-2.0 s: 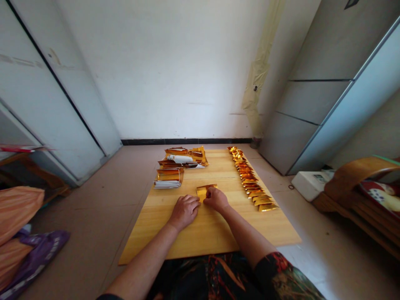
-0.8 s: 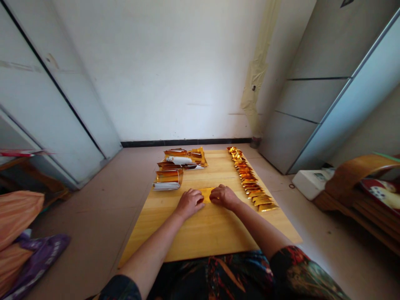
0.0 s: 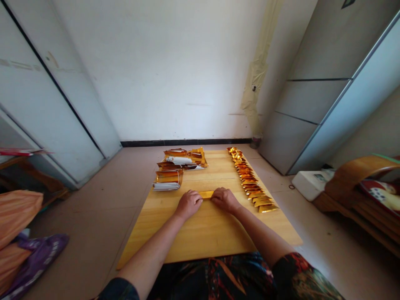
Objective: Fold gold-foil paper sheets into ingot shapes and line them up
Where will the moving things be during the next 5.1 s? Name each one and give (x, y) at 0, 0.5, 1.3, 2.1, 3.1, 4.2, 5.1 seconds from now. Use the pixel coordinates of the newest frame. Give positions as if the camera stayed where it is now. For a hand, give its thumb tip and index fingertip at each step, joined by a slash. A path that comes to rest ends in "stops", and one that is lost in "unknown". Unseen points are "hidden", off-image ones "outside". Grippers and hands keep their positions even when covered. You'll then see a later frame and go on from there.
left hand: (201, 199)/(202, 202) (199, 194)/(200, 190) (199, 194)/(201, 195) (200, 195)/(201, 196) (203, 195)/(203, 198) (198, 204)/(202, 204) (197, 204)/(203, 203)
right hand: (213, 199)/(212, 200) (215, 193)/(218, 194) (216, 193)/(219, 194) (216, 192)/(217, 195) (214, 193)/(213, 191) (205, 198)/(209, 195) (216, 193)/(218, 190)

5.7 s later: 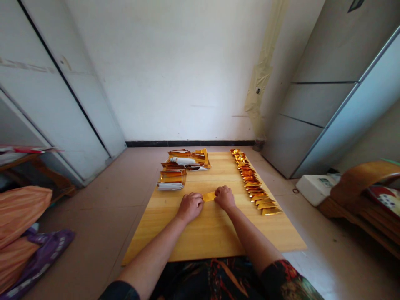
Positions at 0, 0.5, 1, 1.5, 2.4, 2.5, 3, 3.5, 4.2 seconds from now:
left hand: (201, 203)/(204, 204) (203, 199)/(203, 203) (198, 199)/(199, 198) (196, 198)/(197, 191) (197, 198)/(200, 196) (197, 198)/(200, 196) (197, 198)/(200, 200) (196, 199)/(200, 201) (200, 201)/(204, 198)
right hand: (218, 197)/(216, 195) (216, 195)/(212, 191) (211, 196)/(207, 195) (210, 196)/(206, 189) (209, 197)/(207, 194) (210, 197)/(207, 194) (215, 199)/(213, 196) stops

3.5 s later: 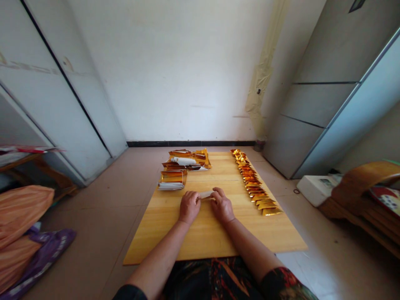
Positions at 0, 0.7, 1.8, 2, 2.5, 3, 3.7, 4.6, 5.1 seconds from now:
left hand: (197, 199)/(200, 201) (201, 201)/(204, 198) (200, 197)/(204, 196) (200, 196)/(204, 194) (199, 198)/(204, 197) (199, 200)/(205, 199) (204, 201)/(206, 201) (208, 204)/(208, 200) (204, 196)/(205, 198)
right hand: (215, 200)/(210, 197) (214, 198)/(211, 198) (216, 196)/(213, 197) (215, 195)/(214, 196) (215, 195)/(217, 196) (215, 198)/(217, 197) (215, 198)/(219, 195) stops

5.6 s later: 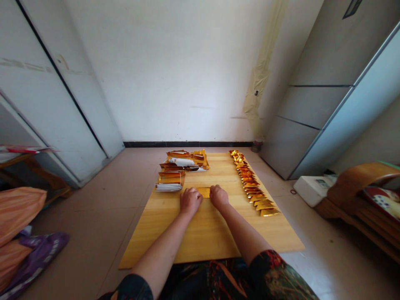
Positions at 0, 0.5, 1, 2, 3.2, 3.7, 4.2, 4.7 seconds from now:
left hand: (200, 196)/(200, 199) (199, 196)/(199, 197) (196, 196)/(199, 196) (195, 198)/(199, 198) (199, 199)/(198, 189) (198, 199)/(199, 192) (196, 200)/(200, 198) (194, 204)/(201, 201)
right hand: (212, 192)/(211, 193) (205, 196)/(211, 190) (214, 198)/(212, 195) (218, 197)/(214, 198) (216, 195)/(213, 195) (213, 199)/(212, 194) (215, 200)/(212, 200) (215, 207)/(213, 205)

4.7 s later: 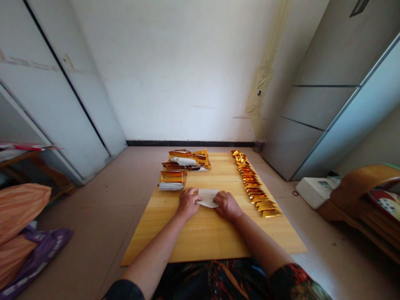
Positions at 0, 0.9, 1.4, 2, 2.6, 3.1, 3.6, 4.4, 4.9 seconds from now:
left hand: (195, 203)/(202, 200) (204, 203)/(205, 203) (203, 203)/(205, 204) (203, 203)/(205, 202) (202, 203)/(207, 198) (203, 203)/(207, 201) (203, 203)/(208, 201) (212, 211)/(215, 207) (214, 209)/(215, 206)
right hand: (216, 207)/(215, 204) (210, 196)/(213, 196) (223, 195)/(222, 192) (214, 192)/(209, 188) (210, 200)/(209, 199) (215, 199)/(215, 199) (223, 200)/(214, 198) (221, 210)/(214, 202) (218, 206)/(215, 202)

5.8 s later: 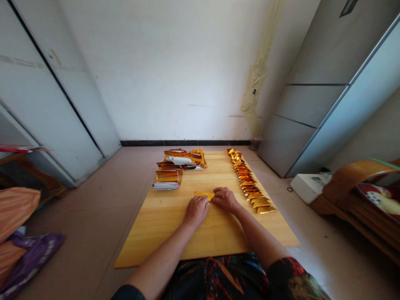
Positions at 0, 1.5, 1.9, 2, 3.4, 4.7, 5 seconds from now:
left hand: (207, 203)/(209, 204) (204, 206)/(208, 208) (204, 207)/(208, 209) (204, 207)/(209, 207) (205, 204)/(209, 204) (198, 205)/(203, 203) (201, 204)/(202, 203)

